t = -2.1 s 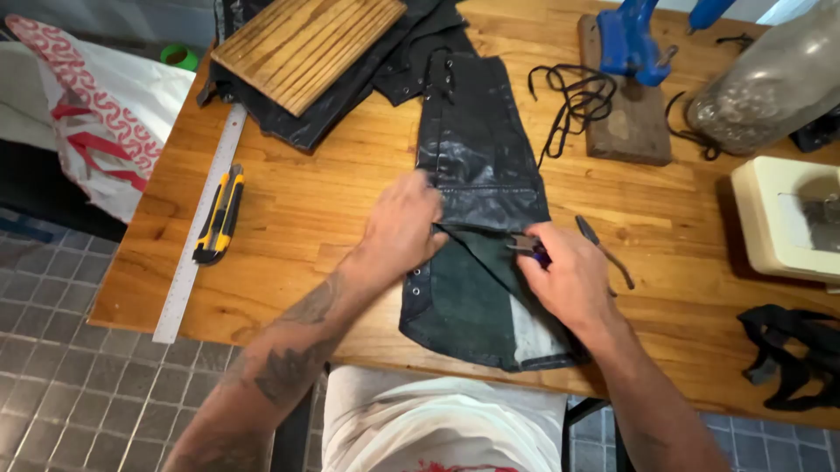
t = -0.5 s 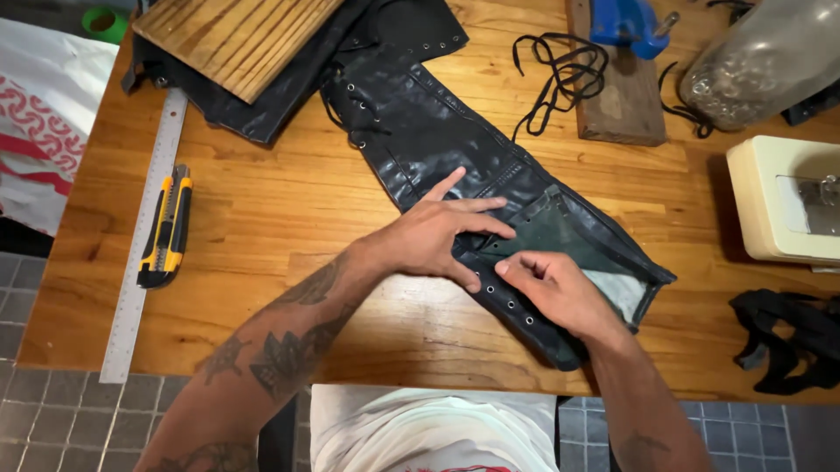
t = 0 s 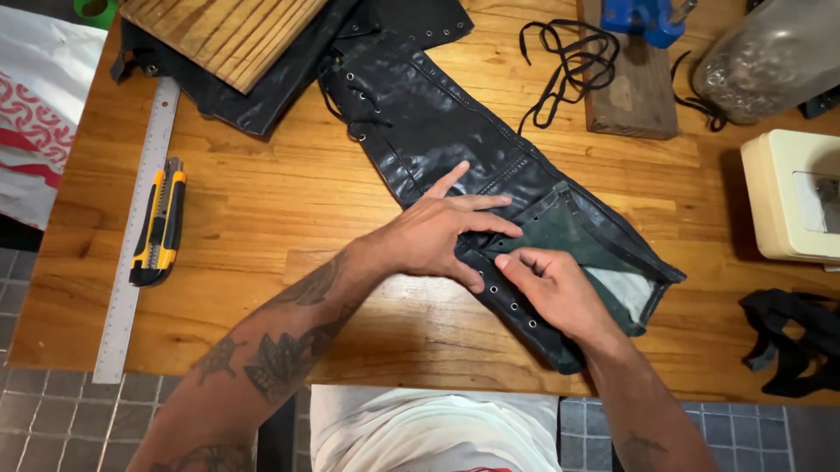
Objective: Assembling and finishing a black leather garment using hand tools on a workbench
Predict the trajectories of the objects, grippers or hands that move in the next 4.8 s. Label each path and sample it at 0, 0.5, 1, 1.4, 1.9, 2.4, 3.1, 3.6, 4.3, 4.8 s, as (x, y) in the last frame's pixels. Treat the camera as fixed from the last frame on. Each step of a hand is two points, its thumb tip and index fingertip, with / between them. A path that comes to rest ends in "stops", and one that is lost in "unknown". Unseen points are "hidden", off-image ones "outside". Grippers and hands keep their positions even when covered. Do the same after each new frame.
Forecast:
black leather garment panel with green lining: (499, 203) (502, 201) (499, 202) (497, 203) (496, 202) (497, 203) (496, 203) (500, 203) (517, 245) (519, 255)
purple thread snips: hidden (518, 263) (514, 261) (510, 260) (506, 258) (504, 261) (501, 259) (496, 256) (558, 322) (560, 327)
left hand: (481, 300)/(517, 232) (481, 299)/(517, 228) (479, 301)/(520, 221) (479, 301)/(521, 218) (479, 302)/(521, 215) (476, 305)/(519, 209) (474, 309)/(522, 200) (472, 306)/(522, 194) (491, 343)/(531, 295) (494, 353)/(539, 279)
right hand: (502, 261)/(500, 280) (504, 261)/(502, 280) (497, 260)/(497, 280) (493, 259)/(494, 277) (492, 256)/(493, 278) (486, 256)/(483, 278) (482, 252)/(481, 270) (473, 248)/(475, 264) (538, 332)/(541, 330) (533, 328)/(536, 336)

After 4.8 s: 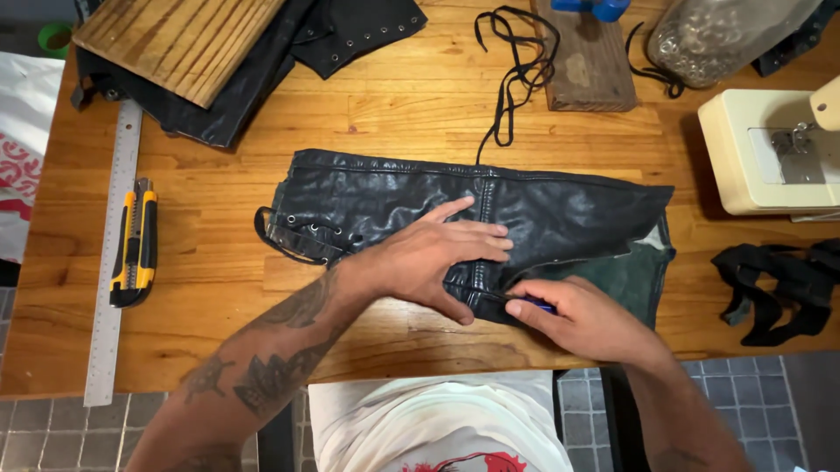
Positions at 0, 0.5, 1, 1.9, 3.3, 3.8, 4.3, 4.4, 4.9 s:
purple thread snips: (532, 302) (523, 291) (531, 306) (495, 287) stops
left hand: (469, 332)/(507, 258) (467, 306)/(488, 256) (474, 290)/(482, 267) (470, 288)/(480, 266) (467, 291)/(477, 268) stops
right hand: (506, 305)/(510, 313) (498, 303)/(495, 289) (517, 309)/(504, 300) (499, 285)/(485, 305) (501, 293)/(485, 300) (498, 292)/(484, 304) (500, 291)/(484, 297) stops

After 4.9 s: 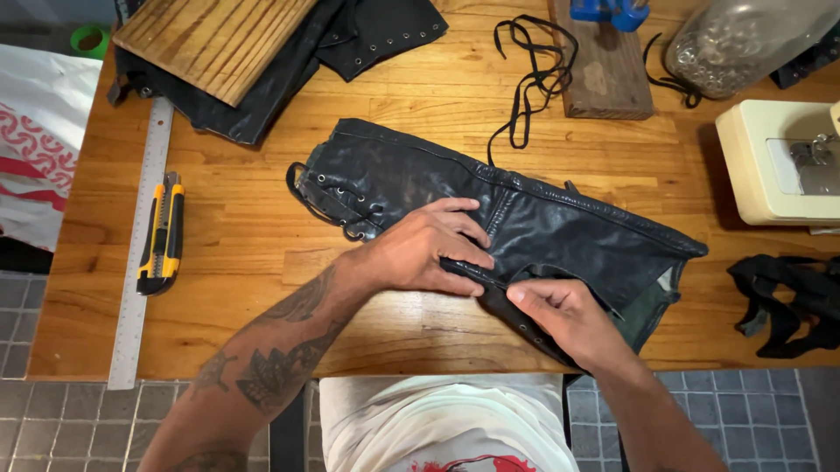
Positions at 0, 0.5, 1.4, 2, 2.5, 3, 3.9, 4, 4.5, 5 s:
black leather garment panel with green lining: (499, 227) (498, 228) (498, 227) (504, 226) (514, 222) (518, 201) (499, 192) (500, 186) (501, 194) (508, 193)
purple thread snips: (507, 286) (501, 284) (496, 279) (522, 288) (546, 242) (531, 213) (482, 205) (492, 186) (511, 179) (485, 221)
left hand: (482, 290)/(491, 267) (481, 286)/(491, 263) (482, 292)/(494, 267) (471, 312)/(488, 251) (503, 302)/(486, 290) (470, 249)/(466, 228) (458, 228)/(445, 223) (459, 227)/(444, 226) (469, 232)/(453, 239) (482, 229)/(463, 232)
right hand: (516, 292)/(499, 297) (509, 289)/(493, 298) (502, 284)/(492, 298) (516, 288)/(510, 271) (525, 251)/(531, 243) (508, 224)/(514, 217) (485, 208)/(482, 206) (491, 195)/(493, 192) (511, 186)/(499, 186) (487, 226)/(488, 253)

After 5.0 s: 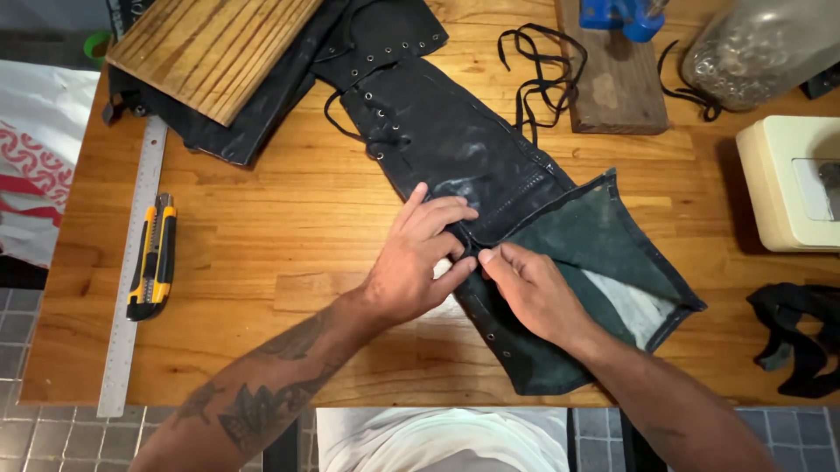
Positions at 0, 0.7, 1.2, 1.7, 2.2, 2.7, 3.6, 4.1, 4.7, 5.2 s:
purple thread snips: (482, 248) (482, 239) (481, 236) (486, 239) (487, 233) (483, 228) (477, 228) (480, 232) (482, 227) (480, 234)
left hand: (477, 259)/(457, 262) (479, 257)/(459, 258) (477, 258)/(458, 258) (479, 259)/(459, 258) (482, 263)/(465, 257) (482, 264)/(467, 256) (486, 269)/(476, 263) (484, 275)/(471, 268) stops
right hand: (484, 254)/(485, 282) (490, 245)/(481, 271) (487, 244)/(479, 270) (490, 244)/(481, 274) (491, 241)/(483, 272) (490, 239)/(481, 264) (489, 236)/(482, 264) (492, 238)/(487, 268) (495, 233)/(484, 259) (491, 238)/(484, 266)

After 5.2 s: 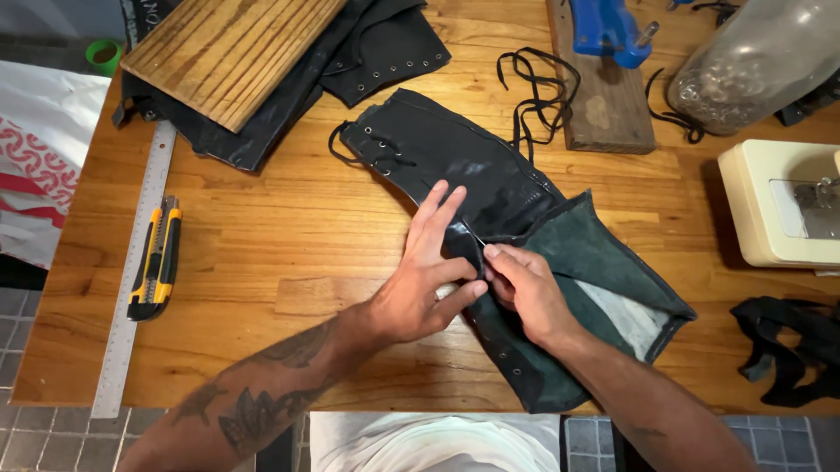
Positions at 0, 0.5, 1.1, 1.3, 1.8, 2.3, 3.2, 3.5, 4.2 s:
black leather garment panel with green lining: (507, 233) (507, 234) (509, 235) (508, 235) (509, 236) (510, 234) (496, 227) (493, 230) (484, 238)
purple thread snips: (479, 243) (480, 242) (480, 242) (480, 241) (481, 241) (482, 237) hidden hidden (389, 165)
black lace cord: (365, 153) (365, 153) (365, 153) (365, 153) (365, 153) (365, 153) (365, 153) (365, 153) (328, 164)
left hand: (484, 285)/(473, 278) (485, 287)/(477, 280) (487, 293)/(477, 285) (487, 294)/(479, 286) (488, 299)/(480, 289) (489, 293)/(481, 285) (439, 217)/(439, 219) (445, 237)/(441, 223) (335, 160)/(323, 141)
right hand: (489, 247)/(482, 274) (490, 247)/(482, 274) (491, 246)/(483, 275) (488, 245)/(483, 278) (487, 245)/(481, 270) (487, 240)/(482, 268) (463, 247)/(454, 266) (460, 251)/(465, 274) (380, 174)/(386, 171)

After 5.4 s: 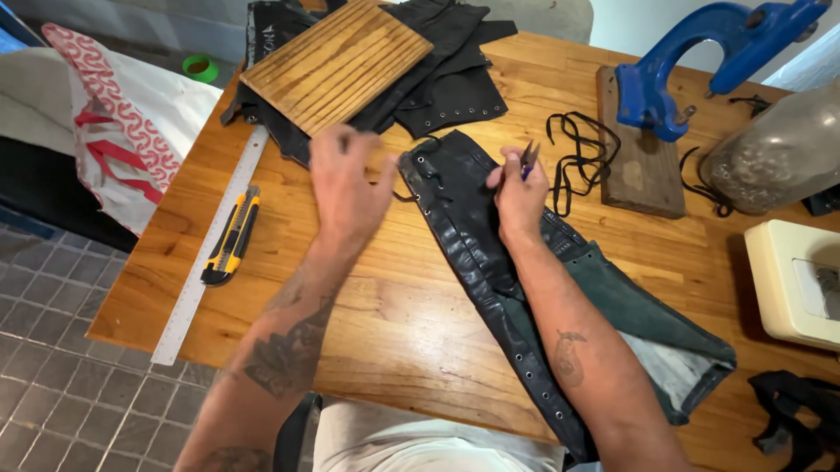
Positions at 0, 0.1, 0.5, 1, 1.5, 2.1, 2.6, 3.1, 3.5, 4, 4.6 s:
purple thread snips: (528, 160) (522, 161) (489, 171) (468, 169) (468, 169) (469, 171) (467, 180) (462, 175) (462, 183) (464, 201) (448, 218)
black lace cord: (400, 177) (373, 173) (374, 181) (396, 195) (407, 200) (426, 280) (429, 268) (429, 246) (436, 239) (428, 242) (436, 239)
left hand: (389, 157)/(379, 143) (440, 196)/(421, 182) (439, 209)/(427, 205) (449, 232)/(444, 226) (458, 232)/(445, 238) (401, 348)/(364, 368) (441, 212)/(427, 200) (397, 277)/(385, 281) (385, 329)/(356, 344) (421, 229)/(426, 217) (428, 220)/(420, 218)
right hand: (512, 156)/(504, 151) (505, 159)/(496, 157) (477, 165)/(472, 166) (466, 175)/(467, 176) (466, 176)/(468, 176) (465, 173)/(473, 179) (455, 179)/(456, 180) (454, 177)/(459, 175) (446, 186)/(455, 190) (447, 217)/(445, 198) (435, 232)/(433, 223)

